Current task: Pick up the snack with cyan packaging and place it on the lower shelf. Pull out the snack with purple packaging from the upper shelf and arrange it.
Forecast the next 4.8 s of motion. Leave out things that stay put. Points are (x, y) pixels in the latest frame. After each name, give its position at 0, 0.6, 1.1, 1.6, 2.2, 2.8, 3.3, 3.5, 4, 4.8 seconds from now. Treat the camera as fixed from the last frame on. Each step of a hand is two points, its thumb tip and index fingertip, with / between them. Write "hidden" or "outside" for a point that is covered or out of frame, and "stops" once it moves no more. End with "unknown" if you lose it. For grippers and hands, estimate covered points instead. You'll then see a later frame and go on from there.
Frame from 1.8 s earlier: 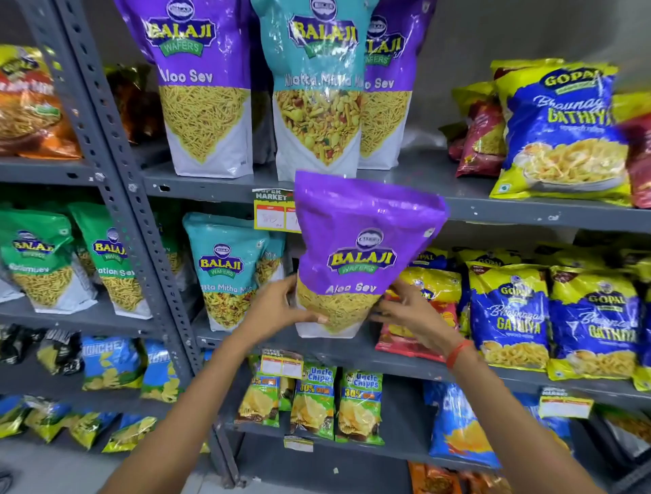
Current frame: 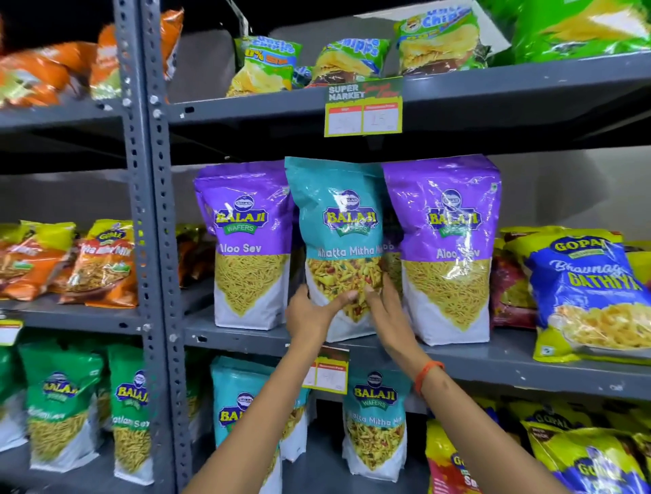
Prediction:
purple Balaji Aloo Sev pouch: (447, 251) (447, 251) (447, 251) (447, 251) (447, 251) (447, 251) (447, 247) (435, 247) (389, 244) (388, 251)
cyan Balaji Khatta Mitha Mix pouch: (344, 247) (308, 282) (340, 427) (374, 455) (377, 453) (375, 459) stops
left hand: (356, 289)/(320, 287) (304, 341)/(289, 335) outside/(315, 458) outside/(355, 482) outside/(347, 473) (382, 335)/(377, 323) (447, 315)/(413, 292) (425, 317)/(399, 302) (365, 314)/(365, 302) (387, 312)/(344, 275)
right hand: (367, 289)/(381, 272) (328, 346)/(327, 328) outside/(357, 461) outside/(392, 478) outside/(401, 486) (429, 356)/(413, 345) (472, 269)/(482, 271) (446, 284)/(448, 291) (399, 306)/(414, 298) (460, 310)/(469, 299)

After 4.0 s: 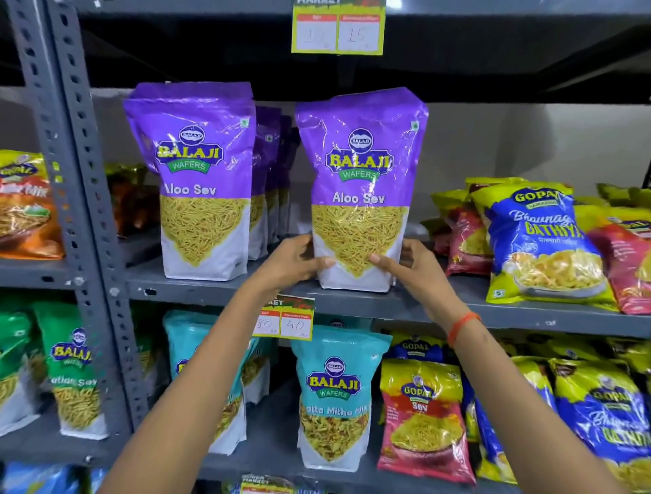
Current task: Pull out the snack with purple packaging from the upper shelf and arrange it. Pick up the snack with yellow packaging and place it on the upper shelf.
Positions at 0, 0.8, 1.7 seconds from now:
left hand: (332, 263)/(333, 251) (356, 260)/(312, 222) (411, 441)/(401, 435)
right hand: (368, 254)/(382, 247) (427, 257)/(437, 246) (452, 452)/(456, 446)

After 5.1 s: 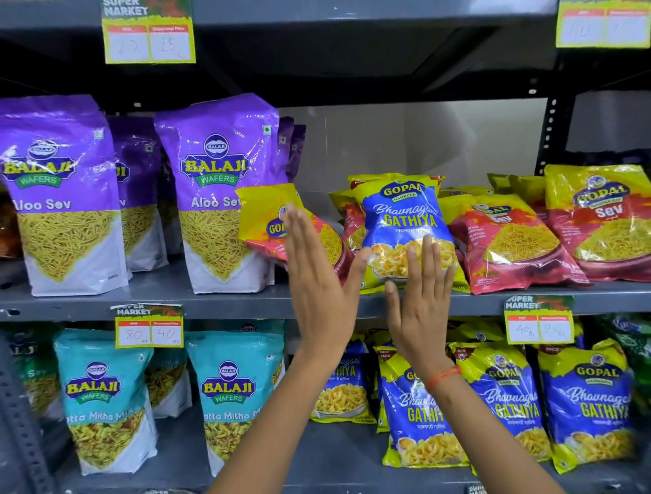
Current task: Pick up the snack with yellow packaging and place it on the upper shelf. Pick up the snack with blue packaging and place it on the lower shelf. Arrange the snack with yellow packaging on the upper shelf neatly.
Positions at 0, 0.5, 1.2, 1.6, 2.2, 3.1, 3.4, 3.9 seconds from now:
blue and yellow Gopal Gathiya packet: (404, 232) (403, 226) (420, 276) (389, 399) (339, 406) (336, 399) (335, 399) (324, 416)
left hand: (366, 244)/(297, 209) (391, 240)/(371, 240) (398, 324)/(378, 287) (360, 465)/(344, 416) (320, 450)/(316, 424) (319, 439)/(310, 414) (326, 420)/(304, 393) (301, 276)/(286, 256)
right hand: (390, 277)/(412, 244) (427, 231)/(449, 218) (467, 302)/(476, 278) (422, 437)/(436, 404) (362, 432)/(376, 410) (361, 427)/(376, 407) (365, 408)/(370, 396) (356, 288)/(351, 280)

